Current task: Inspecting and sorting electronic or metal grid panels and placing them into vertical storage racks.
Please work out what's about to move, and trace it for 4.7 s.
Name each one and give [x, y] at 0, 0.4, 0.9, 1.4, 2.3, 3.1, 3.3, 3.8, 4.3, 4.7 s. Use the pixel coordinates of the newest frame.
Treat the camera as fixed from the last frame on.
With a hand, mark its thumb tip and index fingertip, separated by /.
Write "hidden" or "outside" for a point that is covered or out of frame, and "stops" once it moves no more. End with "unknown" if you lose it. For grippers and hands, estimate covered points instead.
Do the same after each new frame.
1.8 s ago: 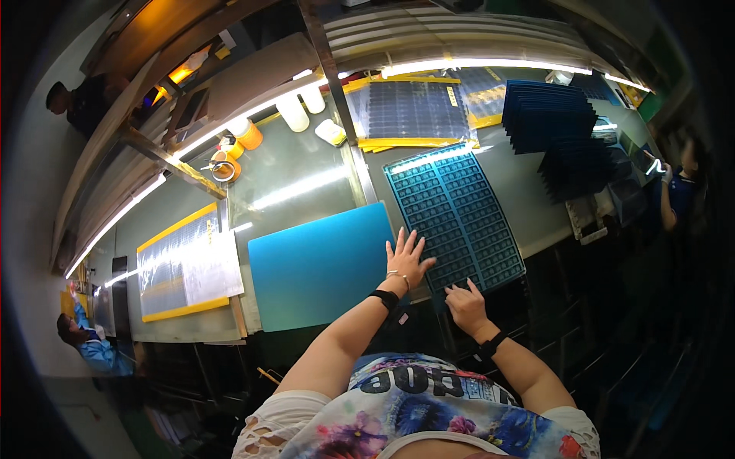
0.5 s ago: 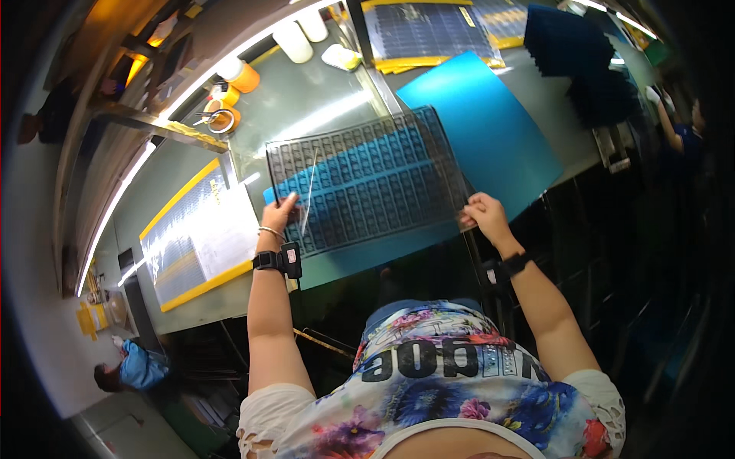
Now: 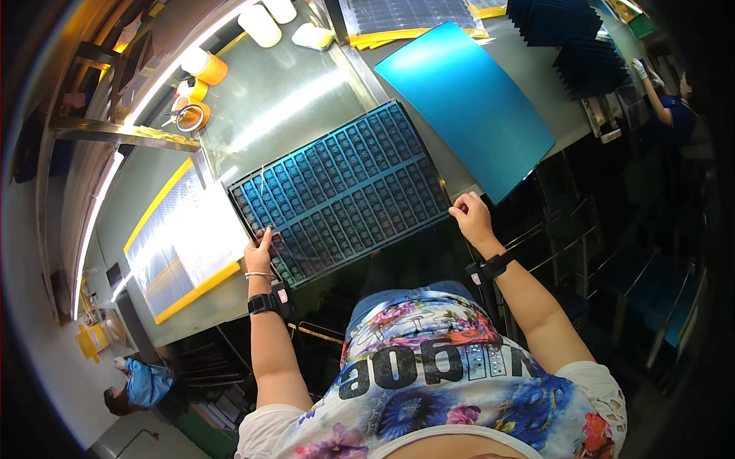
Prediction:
blue rectangular panel: [340, 195] [340, 195] [340, 195] [340, 195] [340, 195] [340, 195] [340, 195] [339, 200] [317, 201] [355, 199]
left hand: [268, 230]/[269, 228] [269, 229]/[270, 228] [270, 228]/[272, 227] [270, 228]/[272, 227] [260, 203]/[252, 182] [268, 195]/[245, 189] [280, 234]/[256, 230] [296, 274]/[304, 279] [232, 258]/[215, 242] [352, 229]/[309, 209]
right hand: [454, 209]/[460, 210] [453, 211]/[460, 212] [453, 211]/[461, 212] [454, 209]/[461, 210] [462, 208]/[468, 206] [422, 134]/[412, 112] [462, 210]/[449, 189] [459, 211]/[434, 192] [436, 109]/[433, 106] [527, 160]/[528, 170]

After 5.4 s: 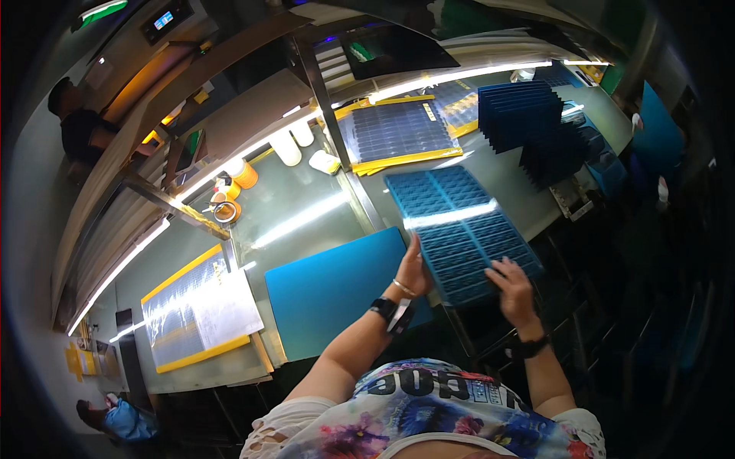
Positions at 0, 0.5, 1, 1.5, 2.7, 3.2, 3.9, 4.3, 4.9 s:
transparent film with dense black circuit rows: [459, 233] [452, 234] [450, 201] [431, 266] [343, 294] [349, 300] stops
left hand: [413, 237]/[444, 241] [419, 255]/[448, 257] [441, 257]/[439, 268] [360, 251]/[369, 257] [265, 281]/[269, 282] [280, 289]/[265, 283] [285, 283]/[274, 270] [286, 284]/[274, 271] [299, 328]/[275, 318]
right hand: [502, 284]/[493, 269] [459, 303]/[459, 300] [545, 263]/[543, 257] [505, 289]/[505, 275] [434, 318]/[440, 317] [438, 316]/[444, 315] [427, 292]/[418, 271] [407, 243]/[401, 224] [444, 330]/[445, 317]

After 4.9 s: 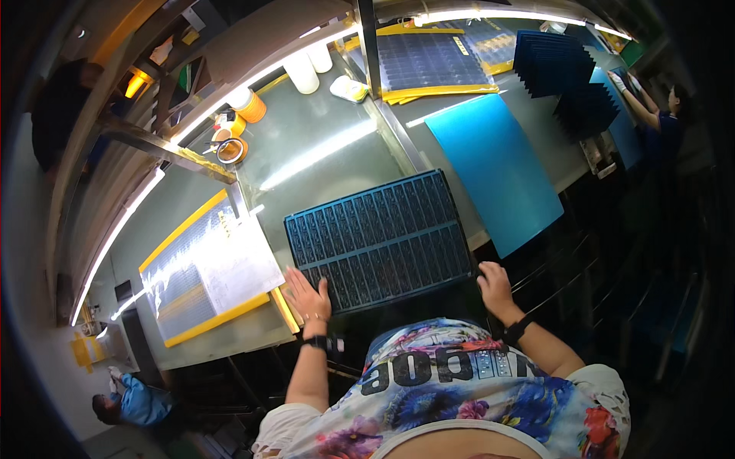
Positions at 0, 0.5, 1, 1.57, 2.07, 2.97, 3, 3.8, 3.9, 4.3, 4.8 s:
blue rectangular panel: [379, 243] [383, 249] [501, 76] outside hidden hidden hidden hidden hidden hidden hidden
blue rectangular panel: [497, 170] [497, 170] [497, 170] [497, 170] [494, 169] [594, 258] [591, 262] [523, 277] [524, 275] [526, 271] hidden
transparent film with dense black circuit rows: [379, 243] [378, 241] [457, 75] outside hidden hidden hidden hidden hidden hidden hidden
left hand: [322, 279]/[293, 270] [300, 315]/[315, 313] [254, 166]/[274, 160] [439, 227]/[438, 231] [453, 213]/[454, 218] [425, 216]/[416, 175] [411, 220]/[401, 176] [338, 257]/[331, 202] [334, 256]/[326, 202] [328, 254]/[321, 201] [349, 267]/[332, 215]
right hand: [479, 280]/[480, 266] [461, 257]/[457, 258] [558, 216]/[551, 193] outside [537, 184]/[545, 175] [551, 304]/[554, 300] [550, 300]/[552, 298] [498, 294]/[502, 297] [500, 293]/[503, 295] [503, 286]/[506, 287] [538, 268]/[541, 267]

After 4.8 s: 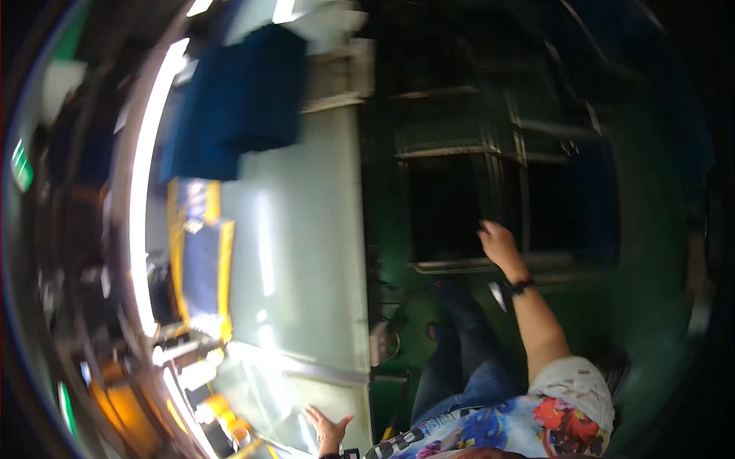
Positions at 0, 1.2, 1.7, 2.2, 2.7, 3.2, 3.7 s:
blue rectangular panel: hidden [174, 351] [309, 399] [340, 432] outside outside outside
transparent film with black stripes: hidden [168, 366] [305, 411] [322, 448] [301, 393] stops
left hand: [358, 415]/[314, 402] [285, 402]/[292, 372] [330, 397]/[345, 359] [351, 425]/[344, 410] outside outside outside
right hand: [487, 231]/[489, 221] [241, 310]/[227, 327] [396, 388]/[361, 386] [311, 390]/[323, 386] [264, 335]/[268, 334] [272, 357]/[274, 354] outside

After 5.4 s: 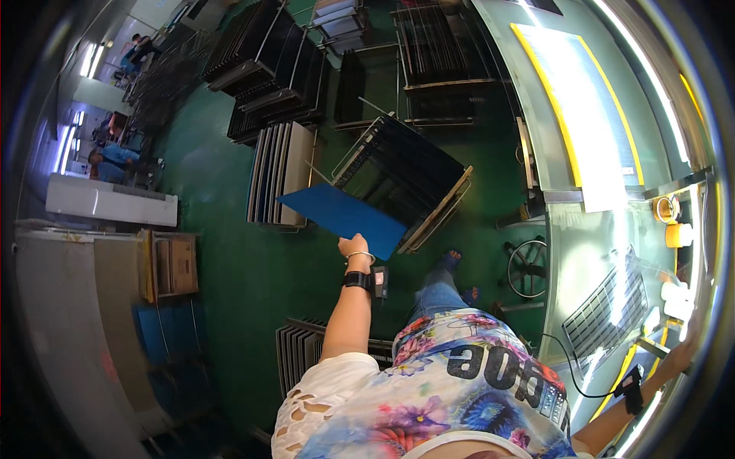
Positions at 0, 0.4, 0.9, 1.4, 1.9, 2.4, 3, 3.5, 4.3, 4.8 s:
blue rectangular panel: [345, 218] [362, 205] [377, 200] hidden hidden hidden hidden hidden hidden hidden
transparent film with black block pattern: [641, 293] [638, 300] [640, 293] [642, 313] [614, 339] [592, 363] [584, 382] [572, 397] [621, 405] [615, 404]
left hand: [356, 235]/[350, 228] [373, 221]/[365, 220] [397, 198]/[368, 205] [641, 258]/[659, 211] [636, 290]/[629, 288] [621, 349]/[615, 342] [620, 360]/[618, 355] [588, 404]/[588, 397] [669, 375]/[669, 365] [662, 367]/[674, 352]
right hand: [691, 333]/[694, 322] [678, 355]/[680, 344] [676, 371]/[680, 360] [631, 352]/[639, 354] [605, 406]/[606, 411] [620, 362]/[626, 364] [613, 381]/[614, 387] [596, 414]/[592, 416] outside [620, 434]/[625, 439]

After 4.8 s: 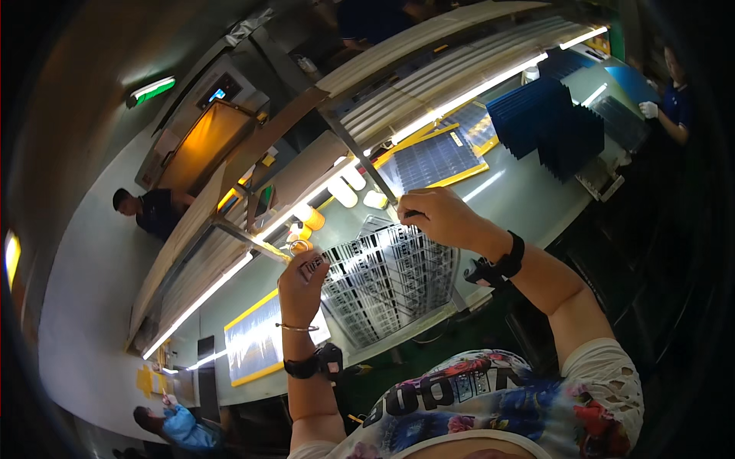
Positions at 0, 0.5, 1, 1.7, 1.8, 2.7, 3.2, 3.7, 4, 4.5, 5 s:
transparent film with black block pattern: [385, 279] [428, 252] [413, 291] [425, 288] [426, 288] [431, 282] [438, 258] [444, 252] [401, 277] [350, 295] [354, 302]
left hand: [326, 262]/[315, 252] [395, 247]/[394, 246] [403, 250]/[399, 251] [412, 261]/[406, 261] [414, 261]/[408, 262] [423, 250]/[418, 251] [425, 251]/[420, 250] [409, 259]/[404, 261] [347, 270]/[352, 266] [275, 315]/[278, 309] [340, 290]/[320, 277]
right hand: [405, 222]/[401, 208] [406, 242]/[397, 239] [416, 246]/[408, 239] [406, 251]/[408, 247] [409, 251]/[411, 247] [422, 242]/[427, 240] [423, 245]/[424, 246] [495, 144]/[501, 146] [572, 157]/[566, 148] [445, 232]/[435, 229] [355, 267]/[351, 263]

